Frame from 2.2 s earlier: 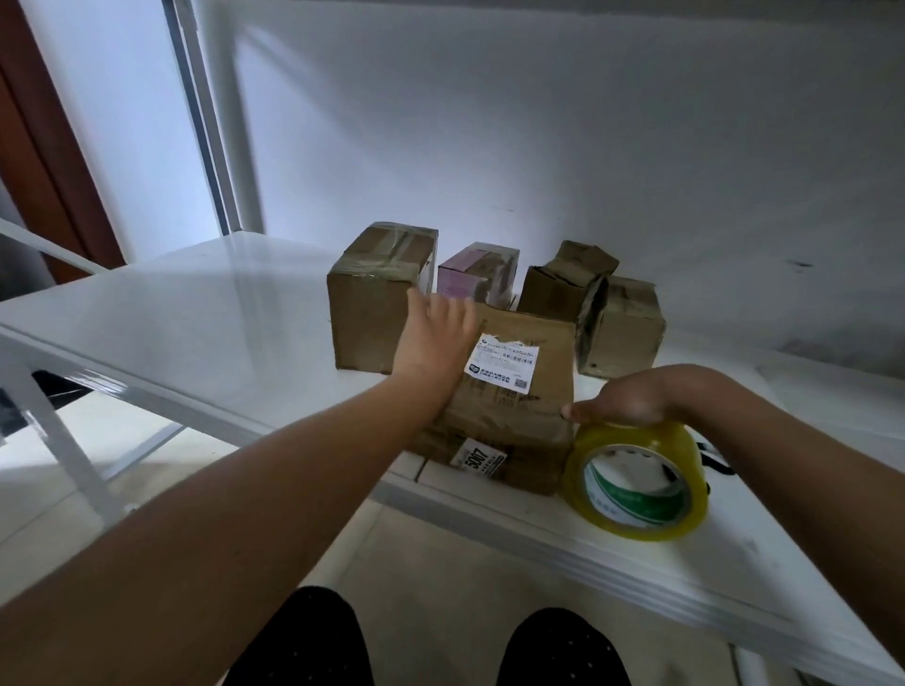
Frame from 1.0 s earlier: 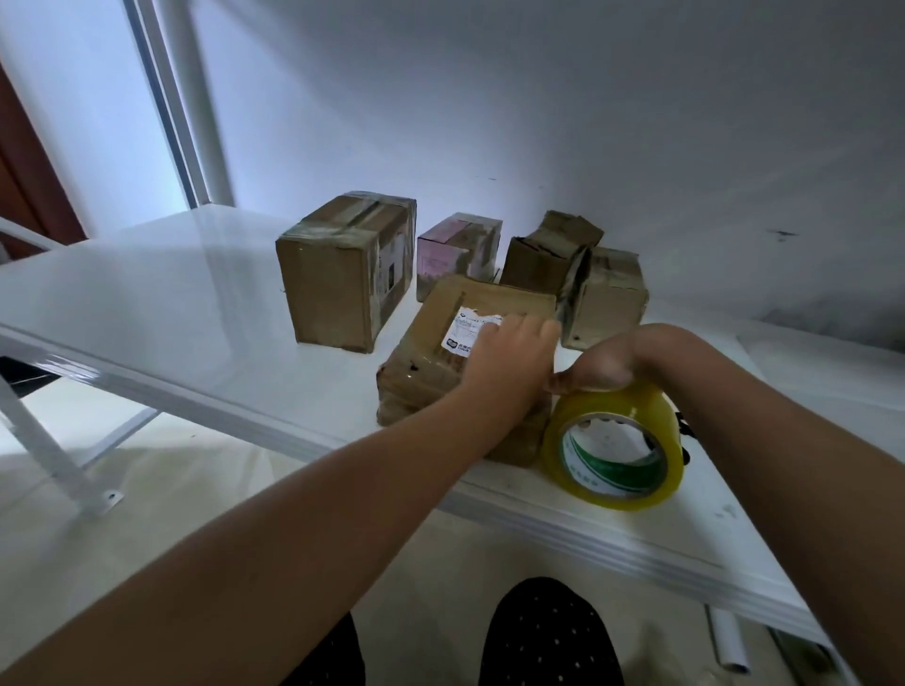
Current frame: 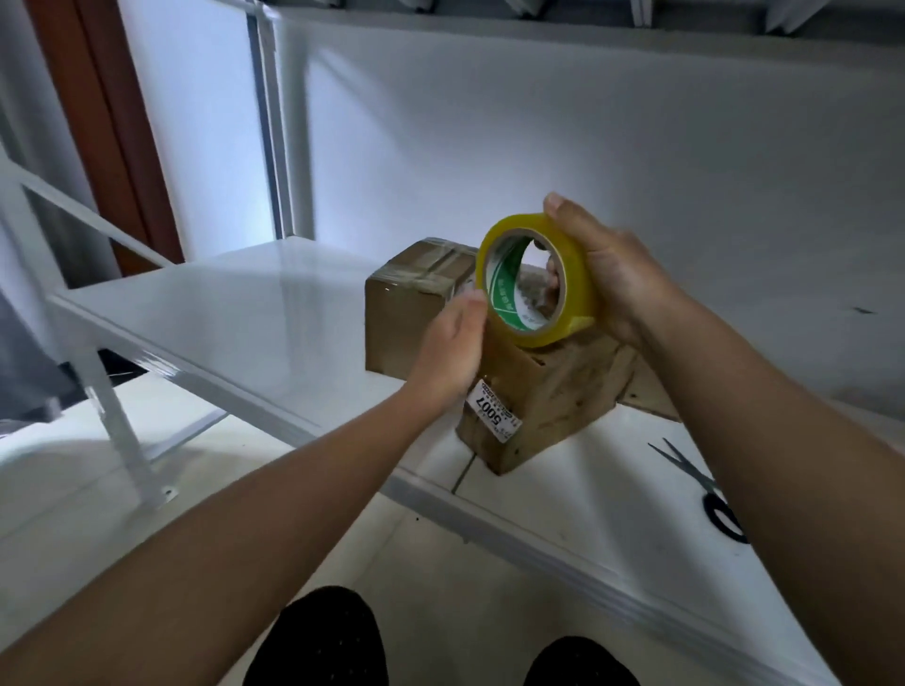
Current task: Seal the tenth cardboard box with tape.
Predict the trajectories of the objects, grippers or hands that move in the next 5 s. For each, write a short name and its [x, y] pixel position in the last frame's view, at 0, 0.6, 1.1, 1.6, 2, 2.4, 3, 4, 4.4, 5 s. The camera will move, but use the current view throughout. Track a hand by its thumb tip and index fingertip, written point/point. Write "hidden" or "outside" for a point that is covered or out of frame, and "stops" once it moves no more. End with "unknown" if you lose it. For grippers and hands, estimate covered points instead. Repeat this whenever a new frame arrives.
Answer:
flat brown cardboard box with white labels: [544, 389] [541, 382] [545, 354] [558, 343] [565, 342] [567, 448] [573, 463] [568, 480] [586, 447] [573, 451]
yellowish roll of packing tape: [534, 280] [570, 314] [574, 381] [562, 390] [549, 401] [553, 367] [532, 381] [612, 443] [707, 576] [688, 572]
left hand: [485, 287]/[502, 306] [528, 351]/[458, 280] [523, 372]/[460, 281] [561, 316]/[516, 308] [553, 326]/[494, 331] [494, 379]/[484, 409] [488, 392]/[484, 407] [491, 392]/[487, 374] [486, 396]/[484, 381] [605, 435]/[625, 379]
right hand: [541, 194]/[533, 247] [533, 231]/[547, 266] [575, 314]/[574, 347] [575, 350]/[570, 368] [561, 346]/[550, 368] [567, 299]/[540, 327] [558, 315]/[523, 370] [585, 372]/[568, 418] [639, 505]/[641, 541] [619, 509]/[632, 539]

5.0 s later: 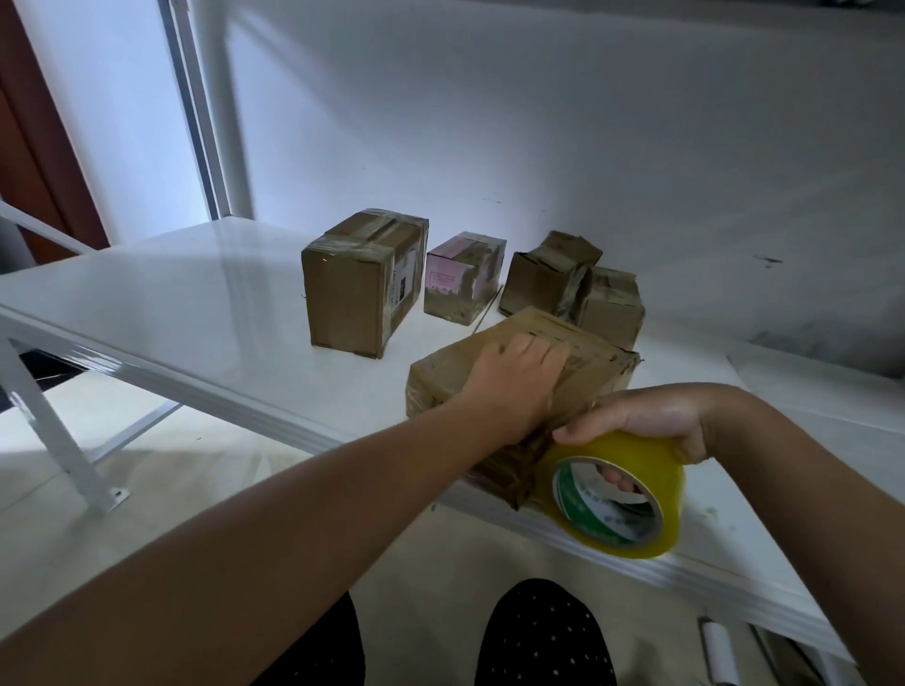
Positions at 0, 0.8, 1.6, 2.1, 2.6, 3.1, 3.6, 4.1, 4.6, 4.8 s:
flat brown cardboard box with white labels: [516, 403] [462, 333] [475, 324] [444, 316] [462, 306] [481, 313] [505, 366] [504, 406] [500, 392] [503, 393]
yellowish roll of packing tape: [611, 492] [460, 240] [473, 232] [507, 311] [491, 366] [453, 375] [501, 311] [512, 362] [576, 382] [588, 388]
left hand: [544, 385]/[560, 332] [477, 302]/[433, 240] [496, 313]/[410, 222] [453, 289]/[369, 237] [444, 339]/[414, 257] [473, 300]/[419, 255] [455, 326]/[452, 360] [459, 349]/[455, 376] [457, 332]/[434, 342] [458, 335]/[438, 334]
right hand: [550, 444]/[565, 472] [467, 146]/[453, 206] [446, 145]/[457, 190] [465, 224]/[482, 264] [495, 288]/[485, 334] [460, 301]/[460, 338] [482, 226]/[494, 264] [522, 300]/[508, 340] [510, 308]/[530, 347] [515, 319]/[541, 349]

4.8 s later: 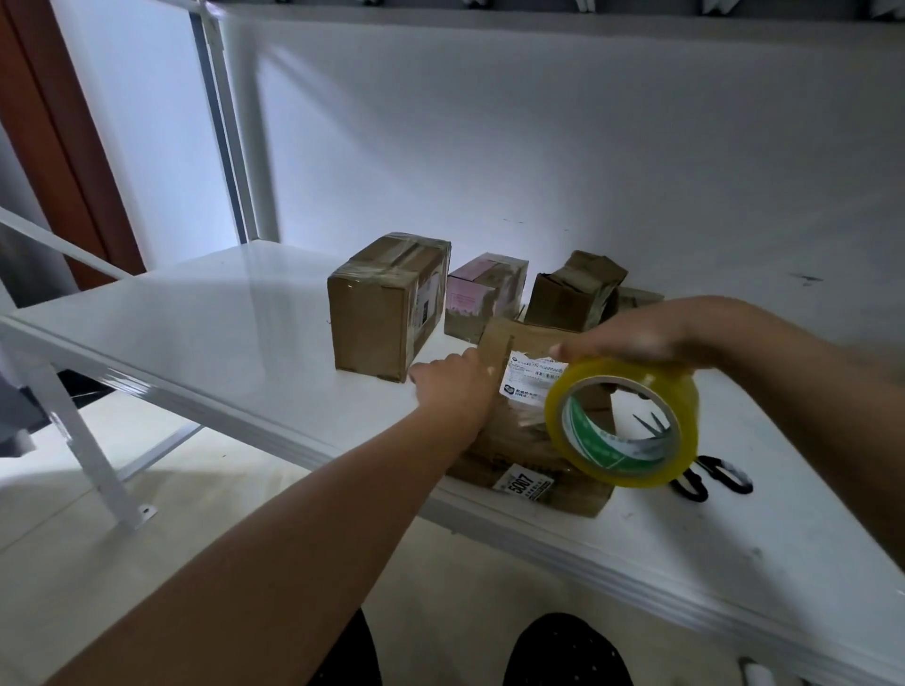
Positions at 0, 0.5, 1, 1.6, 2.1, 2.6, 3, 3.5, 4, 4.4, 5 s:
flat brown cardboard box with white labels: [529, 420] [529, 419] [540, 421] [535, 415] [550, 415] [506, 375] [520, 367] [496, 344] [513, 335] [520, 332] [527, 427]
yellowish roll of packing tape: [622, 421] [599, 422] [723, 490] [691, 498] [694, 500] [555, 301] [498, 273] [553, 358] [513, 408] [503, 408] [530, 375]
left hand: [483, 361]/[462, 359] [517, 388]/[518, 345] [511, 407]/[542, 361] [603, 404]/[610, 377] [490, 363]/[468, 349] [449, 354]/[455, 374] [539, 367]/[451, 269] [489, 328]/[419, 260] [504, 327]/[459, 300] [506, 323]/[444, 280] [458, 357]/[436, 386]
right hand: [543, 349]/[570, 380] [584, 350]/[566, 398] [651, 418]/[689, 461] [620, 426]/[641, 456] [622, 432]/[637, 454] [559, 224]/[549, 281] [483, 177]/[481, 230] [505, 280]/[519, 329] [486, 348]/[490, 372] [478, 336]/[483, 363] [536, 305]/[528, 339]

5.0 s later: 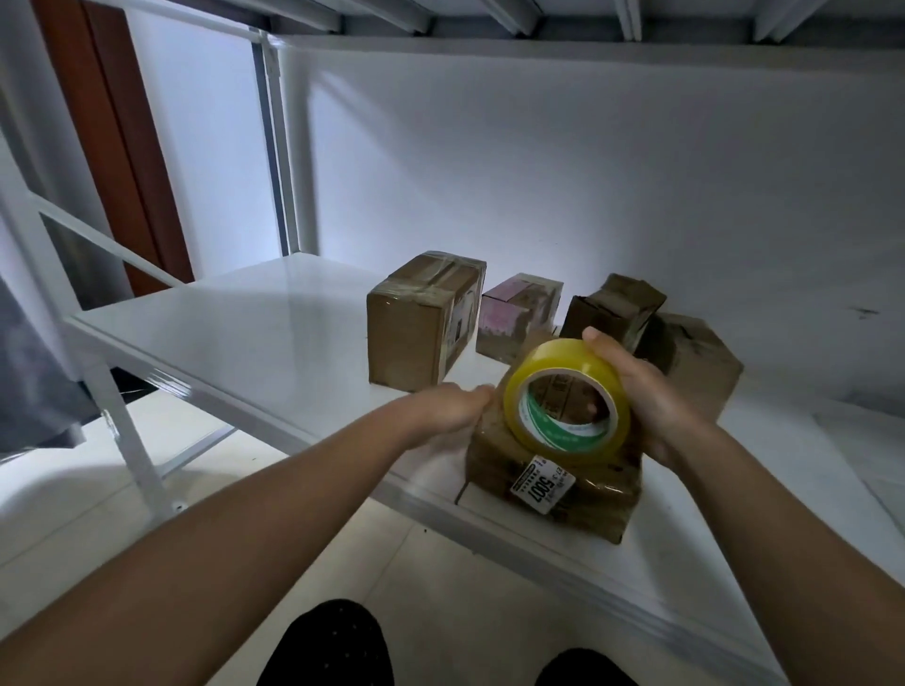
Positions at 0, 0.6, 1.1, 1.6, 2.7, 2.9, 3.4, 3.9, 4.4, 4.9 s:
flat brown cardboard box with white labels: [559, 453] [563, 457] [569, 439] [556, 433] [556, 433] [531, 417] [515, 412] [524, 421] stops
yellowish roll of packing tape: [566, 402] [566, 402] [731, 509] [722, 521] [705, 514] [673, 483] [664, 477] [684, 472] stops
left hand: [491, 379]/[467, 406] [498, 410]/[479, 383] [516, 381]/[504, 354] [626, 440]/[668, 370] [628, 441]/[667, 371] [625, 406]/[640, 363] [604, 393]/[616, 387] [643, 455]/[619, 397] [646, 436]/[619, 402] [646, 434]/[617, 400]
right hand: [575, 331]/[565, 365] [568, 317]/[555, 356] [650, 414]/[680, 454] [645, 425]/[675, 458] [650, 410]/[684, 465] [630, 396]/[656, 439] [599, 398]/[633, 426] [615, 409]/[643, 434] [744, 465]/[758, 487] [735, 516]/[789, 514]

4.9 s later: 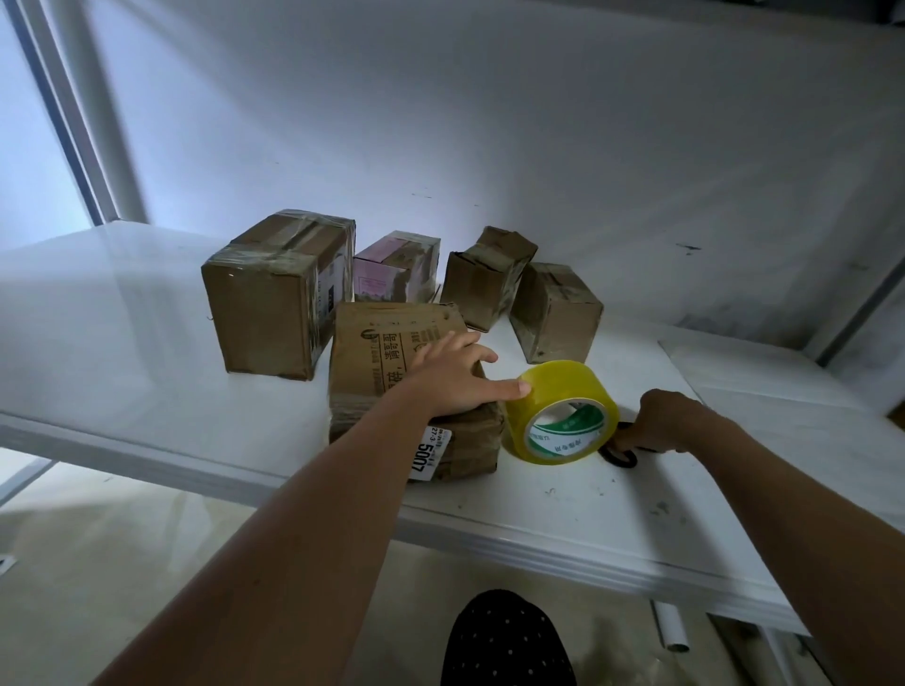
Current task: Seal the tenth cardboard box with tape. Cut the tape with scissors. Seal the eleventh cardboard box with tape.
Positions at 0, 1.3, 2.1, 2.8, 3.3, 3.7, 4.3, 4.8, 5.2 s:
black-handled scissors: [619, 444] [520, 515] [517, 502] [514, 502] [516, 502] [515, 492] [515, 484] [615, 416] [745, 459]
left hand: [526, 382]/[499, 352] [516, 374]/[501, 350] [487, 355]/[504, 354] [490, 361]/[502, 351] [490, 361]/[501, 350] [492, 359]/[502, 351] [487, 349]/[499, 349] [503, 396]/[493, 348] [501, 395]/[486, 343]
right hand: [605, 441]/[645, 431] [510, 453]/[503, 517] [503, 444]/[503, 499] [501, 445]/[505, 494] [506, 446]/[505, 490] [500, 433]/[505, 484] [509, 434]/[518, 478] [616, 348]/[583, 429] [730, 442]/[763, 480]

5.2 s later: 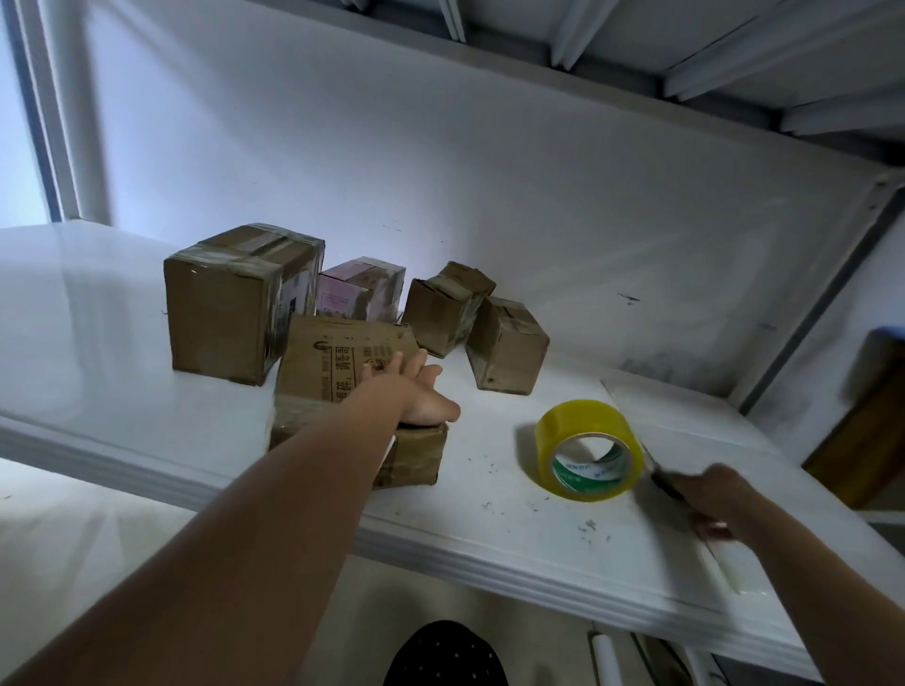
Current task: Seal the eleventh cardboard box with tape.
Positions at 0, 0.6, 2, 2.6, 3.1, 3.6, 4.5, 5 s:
flat brown cardboard box with white labels: [356, 396] [355, 397] [345, 400] [362, 408] [360, 408] [359, 414] [421, 424] [437, 444]
yellowish roll of packing tape: [587, 450] [563, 430] [527, 443] [563, 441] [561, 442] [562, 444] [582, 456] [567, 433]
black-handled scissors: [662, 478] [701, 502] stops
left hand: [448, 411]/[438, 362] [467, 384]/[455, 359] [522, 387]/[463, 323] [358, 445]/[381, 380] [464, 430]/[454, 391] [483, 445]/[451, 422] [373, 446]/[377, 404] [486, 360]/[466, 326]
right hand: [654, 468]/[683, 504] [553, 435]/[562, 431] [500, 433]/[508, 407] [558, 401]/[569, 393] [551, 407]/[563, 395] [555, 411]/[566, 396] [576, 397]/[582, 396] [514, 368]/[519, 368]

